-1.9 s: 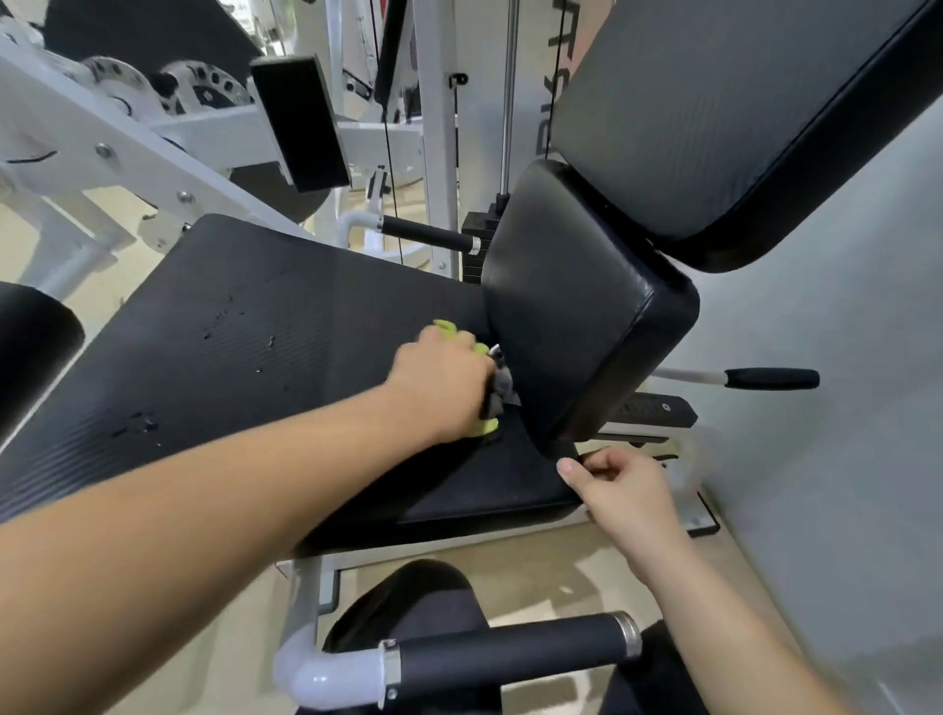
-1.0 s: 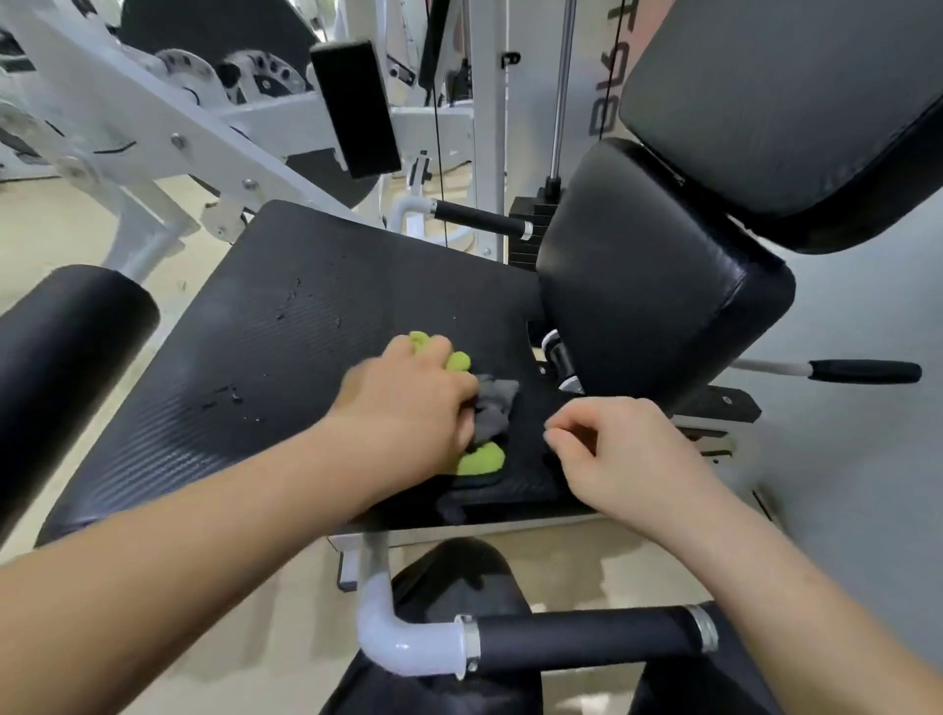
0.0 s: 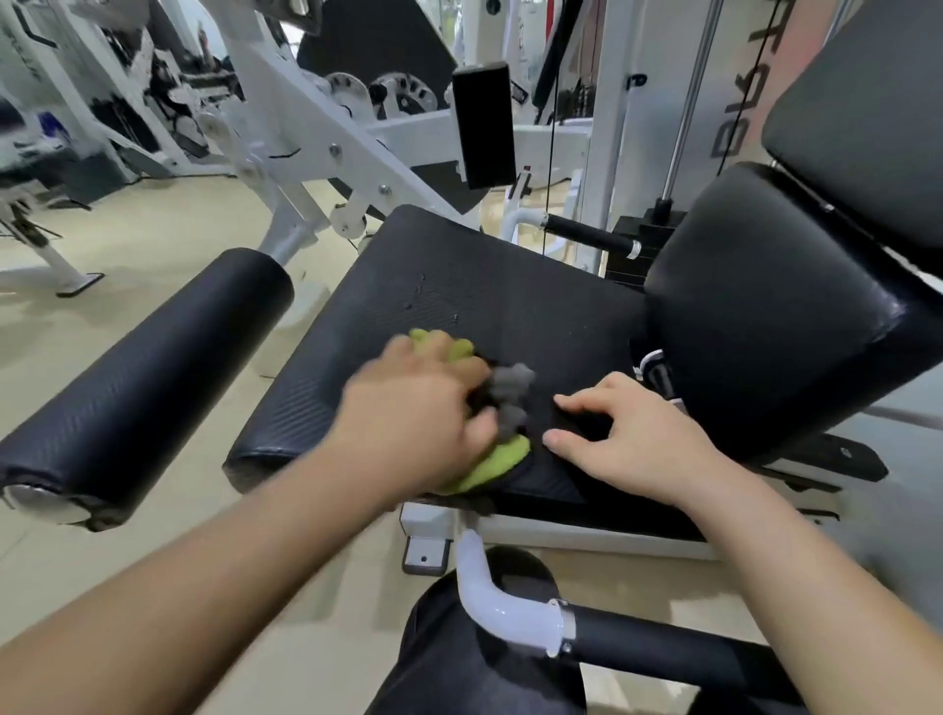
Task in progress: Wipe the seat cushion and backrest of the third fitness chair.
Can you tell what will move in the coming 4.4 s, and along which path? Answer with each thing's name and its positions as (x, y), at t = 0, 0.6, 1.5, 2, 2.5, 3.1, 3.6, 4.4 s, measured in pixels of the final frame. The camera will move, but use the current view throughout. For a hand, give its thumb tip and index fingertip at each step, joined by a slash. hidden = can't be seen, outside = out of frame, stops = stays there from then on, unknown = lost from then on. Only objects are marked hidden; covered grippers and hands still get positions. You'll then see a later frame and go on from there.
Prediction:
green and gray cleaning rag: (489, 408) (474, 338) (547, 375) (495, 323) (543, 310) (572, 307) (459, 288) (598, 341)
left hand: (489, 416)/(466, 392) (484, 320)/(461, 313) (586, 395)/(590, 366) (526, 351)/(517, 314) (577, 330)/(578, 298) (608, 317)/(612, 304) (488, 305)/(460, 289) (528, 293)/(478, 252)
right hand: (539, 429)/(550, 396) (588, 417)/(600, 391) (642, 313)/(622, 319) (597, 266)/(591, 266) (634, 282)/(628, 285) (638, 249)/(627, 257) (613, 311)/(592, 315) (584, 324)/(600, 310)

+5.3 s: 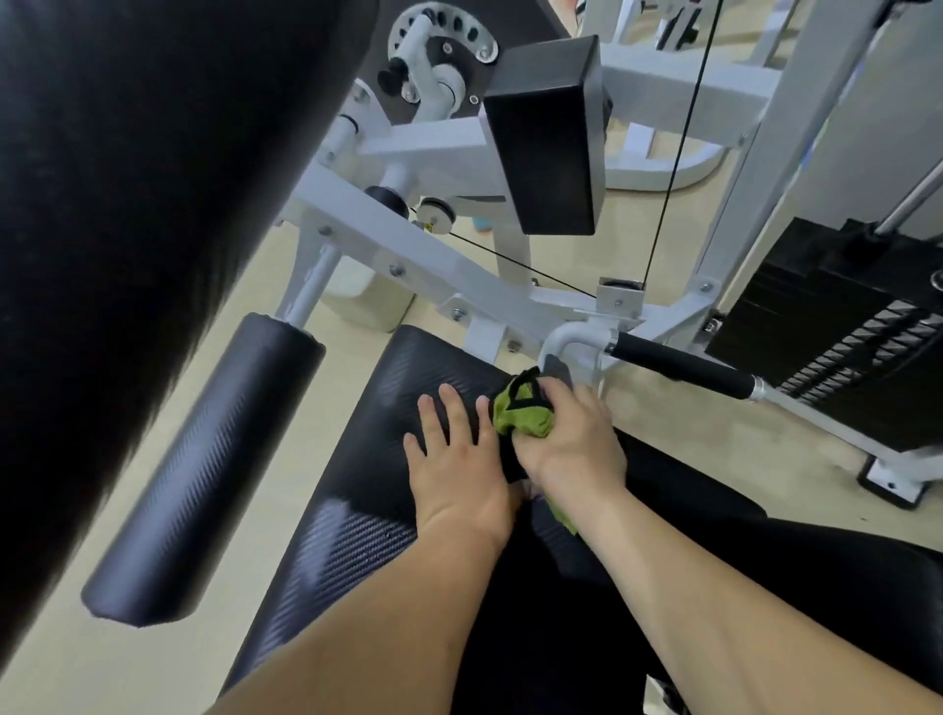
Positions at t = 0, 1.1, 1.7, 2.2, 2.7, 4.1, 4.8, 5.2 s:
green and gray cleaning rag: (530, 416) (605, 642) outside hidden outside (234, 684) (389, 381) (287, 559)
left hand: (529, 467)/(478, 388) outside/(428, 660) outside unknown
right hand: (523, 420)/(533, 385) (577, 655)/(618, 605) outside unknown

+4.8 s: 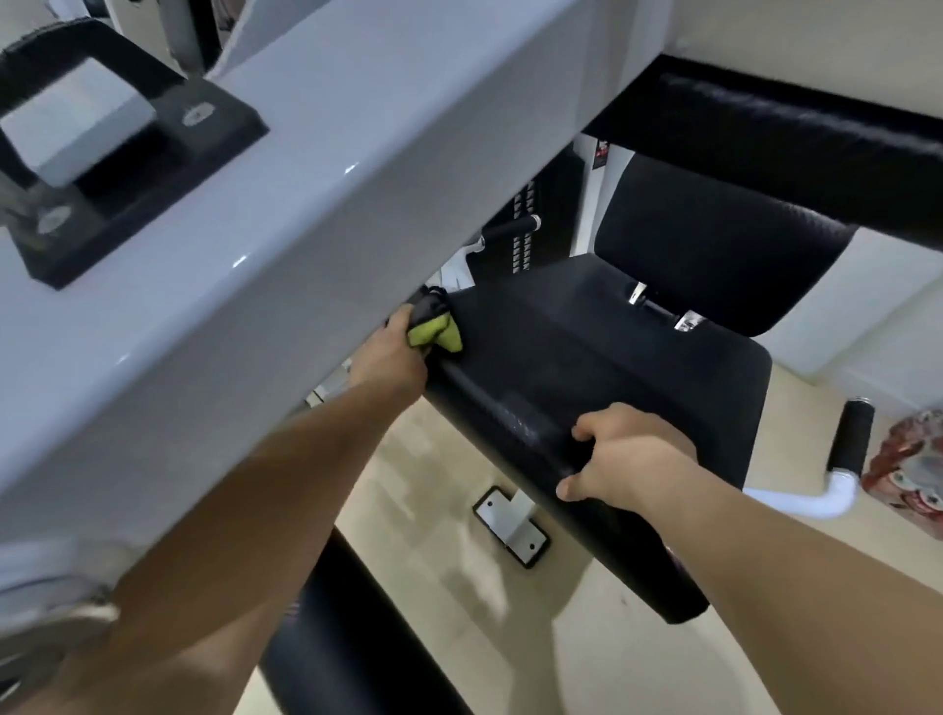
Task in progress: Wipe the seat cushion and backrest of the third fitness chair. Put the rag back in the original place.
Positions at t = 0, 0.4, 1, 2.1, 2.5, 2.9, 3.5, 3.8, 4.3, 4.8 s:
green and gray cleaning rag: (433, 324) (539, 430) (701, 598) hidden hidden hidden outside outside outside outside
left hand: (407, 355)/(411, 312) (517, 467)/(528, 410) (710, 691)/(703, 620) unknown
right hand: (555, 483)/(574, 430) (561, 466)/(572, 430) (780, 612)/(736, 541) unknown

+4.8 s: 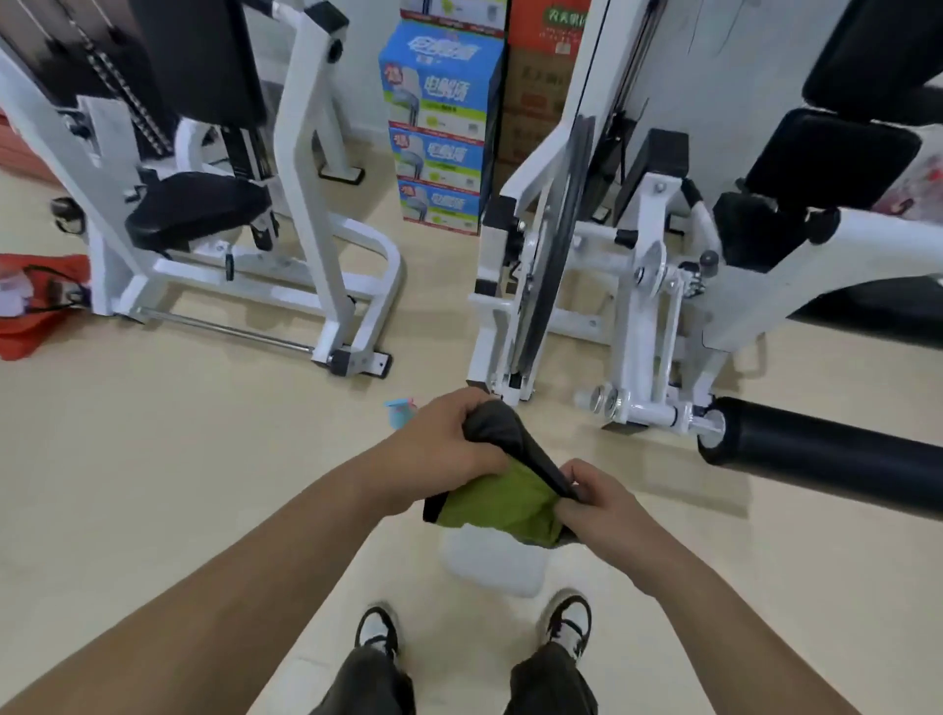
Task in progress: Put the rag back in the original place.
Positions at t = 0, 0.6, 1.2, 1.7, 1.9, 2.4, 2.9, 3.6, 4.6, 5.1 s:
green and gray cleaning rag: (504, 486) (489, 532) (494, 542) (498, 548) (495, 531) (502, 510) (513, 488) (499, 546) (495, 530) (495, 536)
left hand: (505, 459)/(510, 427) (487, 467)/(486, 442) (497, 526)/(488, 518) (479, 499)/(481, 504) (464, 470)/(468, 467) (461, 482)/(457, 464) (453, 470)/(472, 468) (449, 536)/(460, 541) (459, 512)/(452, 503) (496, 511)/(487, 501)
right hand: (563, 516)/(560, 508) (501, 528)/(496, 519) (505, 526)/(509, 516) (511, 506)/(504, 519) (540, 473)/(531, 478) (548, 486)/(551, 461) (550, 489)/(562, 499) (519, 568)/(522, 570) (499, 517)/(509, 522) (507, 482)/(499, 506)

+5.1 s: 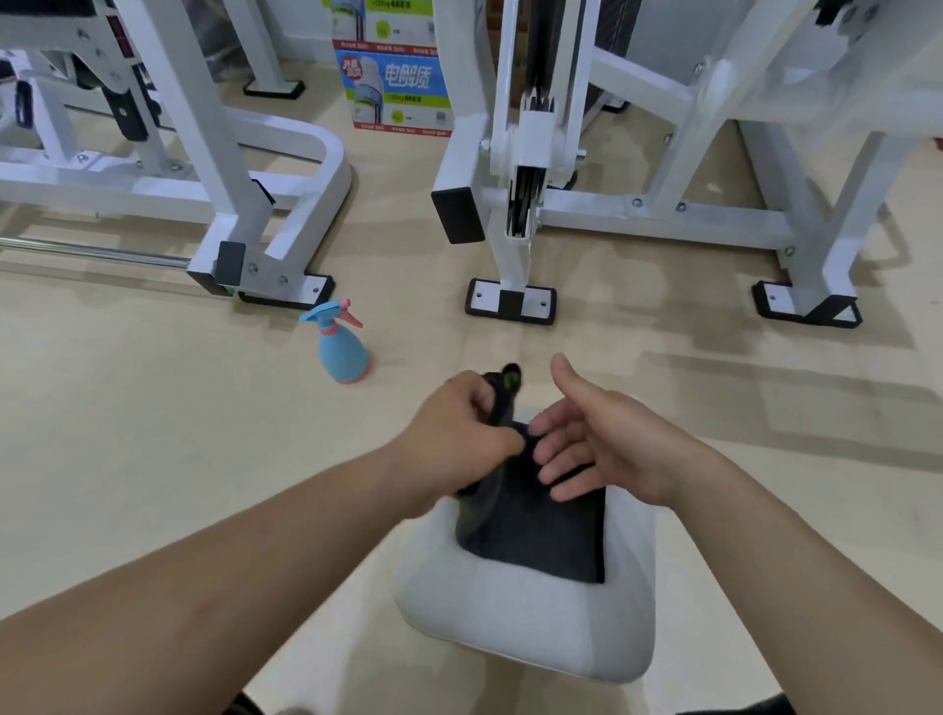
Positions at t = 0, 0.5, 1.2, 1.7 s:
green and gray cleaning rag: (528, 501) (540, 489) (546, 499) (560, 503)
left hand: (525, 439)/(499, 416) (505, 452)/(461, 473) (535, 386)/(513, 379) (532, 499)/(518, 449)
right hand: (544, 363)/(529, 437) (577, 424)/(573, 447) (559, 455)/(573, 484) (611, 498)/(622, 499)

